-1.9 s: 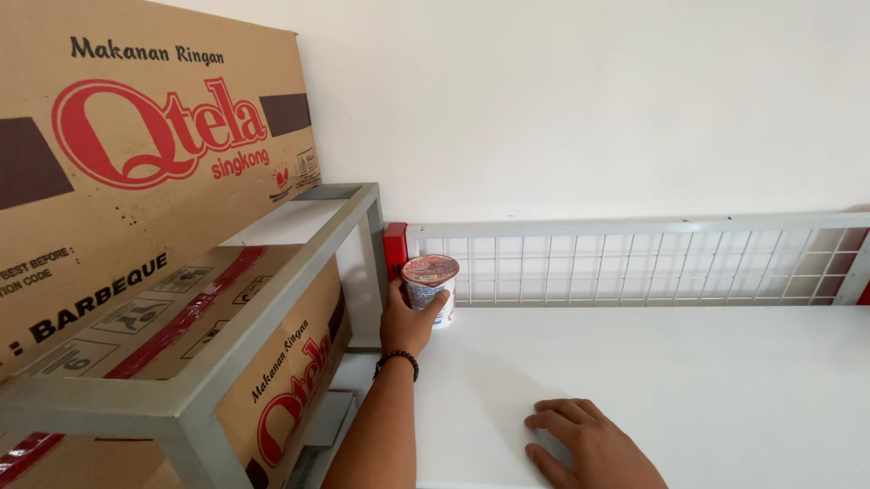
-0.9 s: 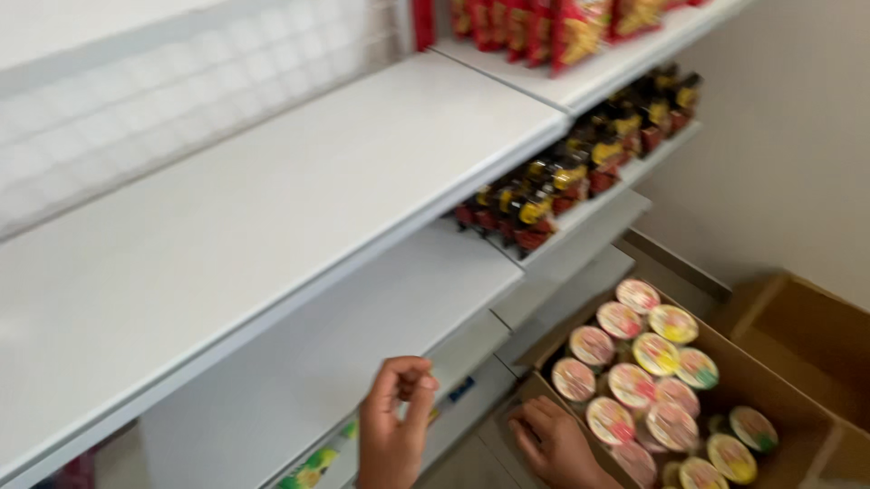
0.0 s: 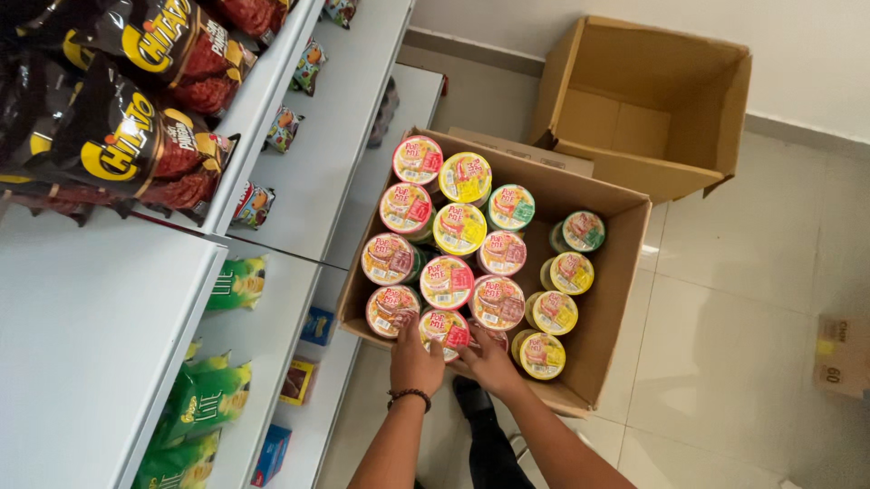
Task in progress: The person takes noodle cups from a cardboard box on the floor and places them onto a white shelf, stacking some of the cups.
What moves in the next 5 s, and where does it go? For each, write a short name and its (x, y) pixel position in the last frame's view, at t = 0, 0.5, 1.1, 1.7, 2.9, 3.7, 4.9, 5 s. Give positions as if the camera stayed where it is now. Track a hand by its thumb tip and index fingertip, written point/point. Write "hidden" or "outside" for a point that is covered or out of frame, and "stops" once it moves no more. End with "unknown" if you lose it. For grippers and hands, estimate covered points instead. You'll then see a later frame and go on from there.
red noodle cup with red-rimmed lid: (443, 333) (447, 348) (416, 318) (282, 249) hidden hidden hidden hidden
left hand: (434, 340)/(415, 317) (430, 353)/(420, 334) (388, 328)/(391, 313) (325, 340)/(208, 236) unknown
right hand: (456, 345)/(464, 326) (467, 350)/(469, 332) (428, 359)/(443, 295) (317, 313)/(356, 170) unknown

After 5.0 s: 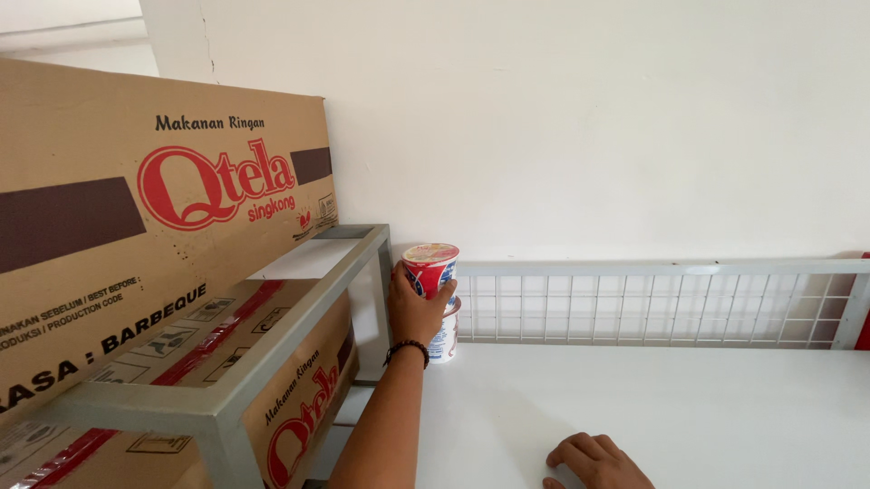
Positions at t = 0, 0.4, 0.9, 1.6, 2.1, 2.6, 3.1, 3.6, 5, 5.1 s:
left hand: (451, 283)/(408, 260) (461, 292)/(449, 283) outside outside outside outside outside outside outside outside
right hand: (546, 481)/(552, 467) (562, 480)/(562, 481) outside unknown

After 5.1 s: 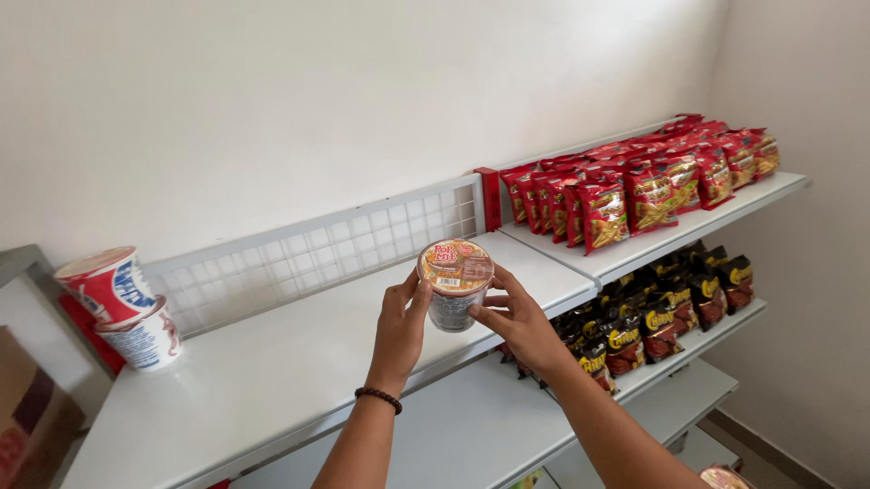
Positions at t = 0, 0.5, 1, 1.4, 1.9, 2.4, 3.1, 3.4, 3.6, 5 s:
white noodle cup with orange-brown lid: (455, 281) (332, 310) (130, 380) (96, 384) (99, 373) (96, 374) (100, 375) (95, 375) (92, 372) hidden
left hand: (427, 278)/(418, 267) (352, 333)/(296, 296) (173, 391)/(101, 372) (132, 390)/(73, 384) (137, 385)/(83, 376) (137, 385)/(87, 374) (142, 387)/(91, 376) (138, 384)/(87, 374) (135, 384)/(91, 376) outside
right hand: (466, 312)/(484, 262) (352, 318)/(373, 294) (202, 415)/(205, 373) (194, 460)/(200, 442) (197, 457)/(204, 438) (200, 457)/(207, 437) (217, 457)/(220, 433) (206, 457)/(210, 436) (201, 457)/(207, 436) outside

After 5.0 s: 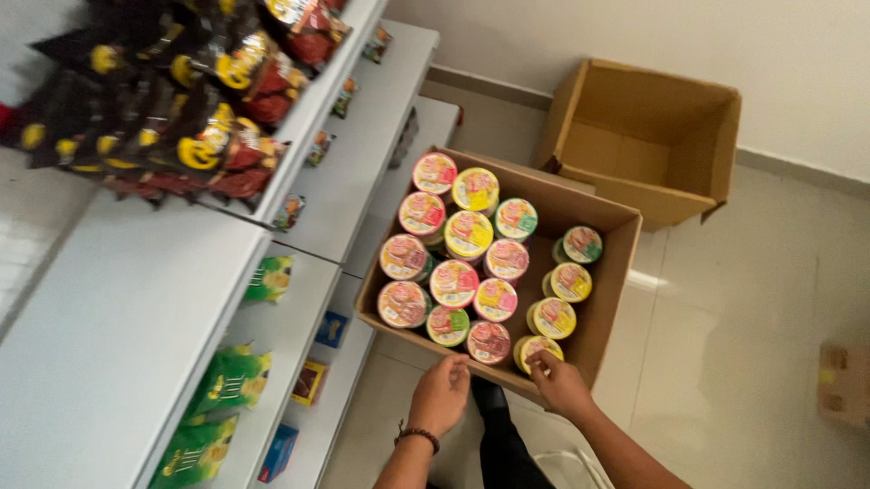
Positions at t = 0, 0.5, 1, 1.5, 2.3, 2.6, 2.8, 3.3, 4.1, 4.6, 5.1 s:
Pop Mie cup with dark brown lid: (488, 342) (496, 323) (506, 329) (542, 305) (442, 143) (346, 119) (253, 105) hidden hidden hidden hidden
left hand: (466, 368)/(471, 364) (482, 329)/(479, 314) (491, 337)/(489, 321) (531, 330)/(522, 289) (474, 176)/(399, 146) (372, 163)/(289, 121) (302, 170)/(177, 110) unknown
right hand: (536, 365)/(528, 364) (499, 337)/(507, 320) (513, 342)/(513, 322) (552, 315)/(549, 301) (455, 186)/(475, 135) (373, 170)/(395, 102) (299, 174)/(331, 84) unknown

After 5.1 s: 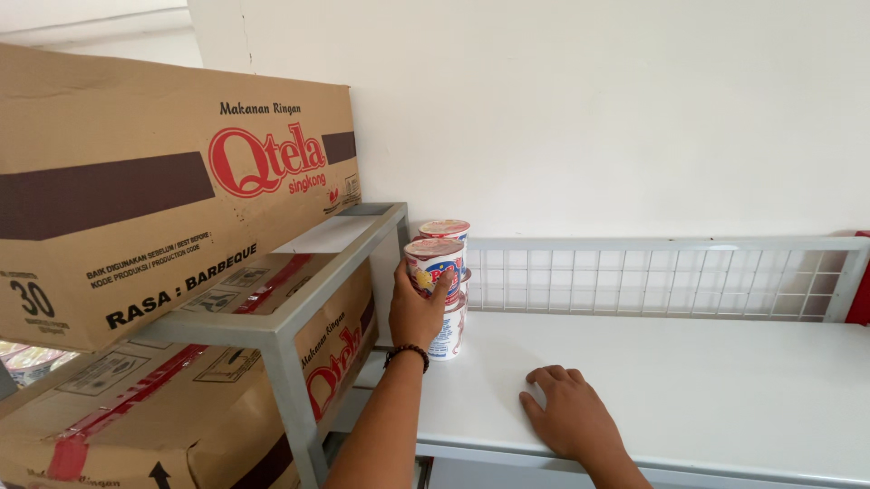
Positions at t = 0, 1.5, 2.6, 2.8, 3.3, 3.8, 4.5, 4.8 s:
left hand: (450, 272)/(410, 261) outside outside outside outside outside outside outside
right hand: (526, 393)/(531, 382) outside outside outside outside unknown

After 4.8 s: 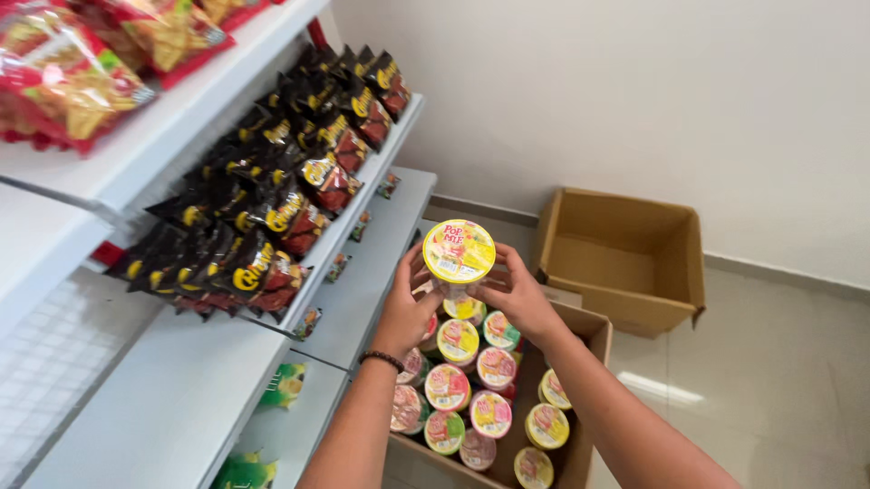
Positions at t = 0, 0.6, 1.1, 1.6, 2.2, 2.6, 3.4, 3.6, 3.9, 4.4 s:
noodle cup with yellow lid: (458, 254) (314, 272) (187, 331) outside hidden hidden hidden hidden hidden hidden
left hand: (448, 289)/(425, 240) (286, 293)/(284, 274) (181, 383)/(146, 343) outside unknown
right hand: (466, 294)/(485, 242) (333, 302)/(351, 248) (243, 355)/(234, 296) outside unknown

